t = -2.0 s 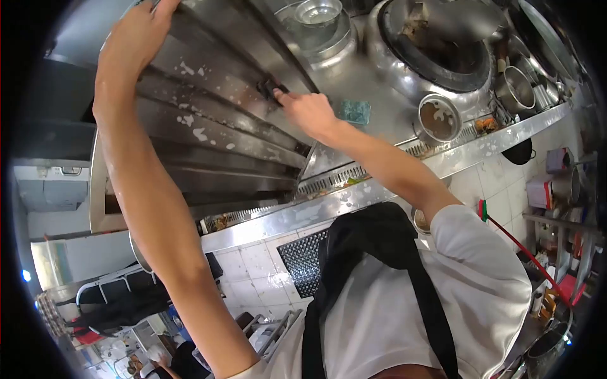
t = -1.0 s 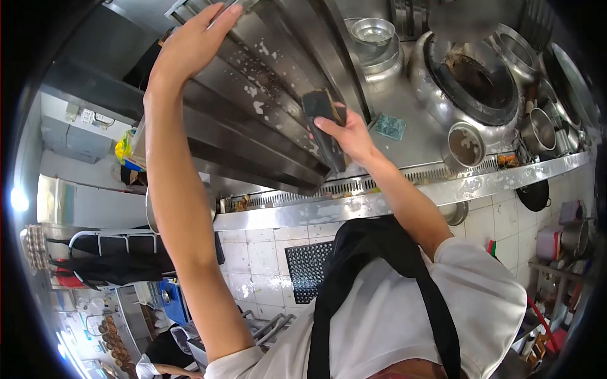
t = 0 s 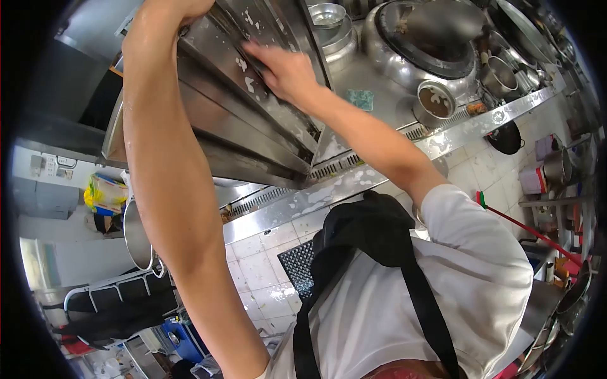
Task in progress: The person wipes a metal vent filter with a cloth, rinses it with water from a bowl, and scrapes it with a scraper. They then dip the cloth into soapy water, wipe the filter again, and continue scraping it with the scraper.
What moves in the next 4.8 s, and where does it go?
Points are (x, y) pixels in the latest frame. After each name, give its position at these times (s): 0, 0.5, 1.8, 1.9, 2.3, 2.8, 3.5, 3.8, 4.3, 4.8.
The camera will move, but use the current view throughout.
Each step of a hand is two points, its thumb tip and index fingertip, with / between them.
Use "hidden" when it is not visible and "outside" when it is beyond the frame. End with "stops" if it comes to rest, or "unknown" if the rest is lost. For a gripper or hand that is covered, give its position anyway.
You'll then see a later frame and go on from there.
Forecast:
slatted metal vent filter: (232, 95) (233, 81) (234, 79) (236, 78) (231, 78) (238, 74) (250, 55) (254, 52) (269, 51) (261, 55)
dark flat scraper: (254, 59) (230, 38) (247, 53) (231, 32) (246, 49) (281, 92) (284, 6) outside outside (330, 68)
right hand: (266, 65)/(244, 44) (242, 54)/(226, 32) (245, 51)/(230, 31) (243, 45)/(228, 25) (264, 71)/(252, 49) (282, 93)/(269, 76) (291, 9)/outside outside outside (327, 68)/(330, 61)

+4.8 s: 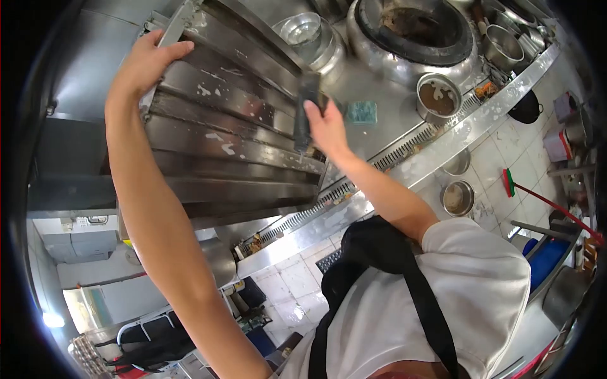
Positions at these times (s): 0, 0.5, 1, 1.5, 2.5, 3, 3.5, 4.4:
slatted metal vent filter: (226, 133) (239, 131) (238, 134) (234, 134) (233, 133) (232, 134) (232, 130) (233, 128)
dark flat scraper: (306, 109) (336, 126) (257, 86) (308, 122) (276, 115) (267, 103) (256, 87) (271, 88)
left hand: (190, 42)/(181, 40) (195, 46)/(182, 44) (183, 46)/(172, 44) (182, 49)/(173, 48) (172, 51)/(163, 50) (171, 49)/(161, 45) (182, 44)/(172, 44) (187, 42)/(175, 39)
right hand: (303, 110)/(305, 101) (336, 128)/(336, 120) (272, 100)/(261, 82) (317, 135)/(310, 120) (285, 120)/(282, 108) (267, 112)/(265, 97) (262, 105)/(260, 89) (272, 98)/(270, 79)

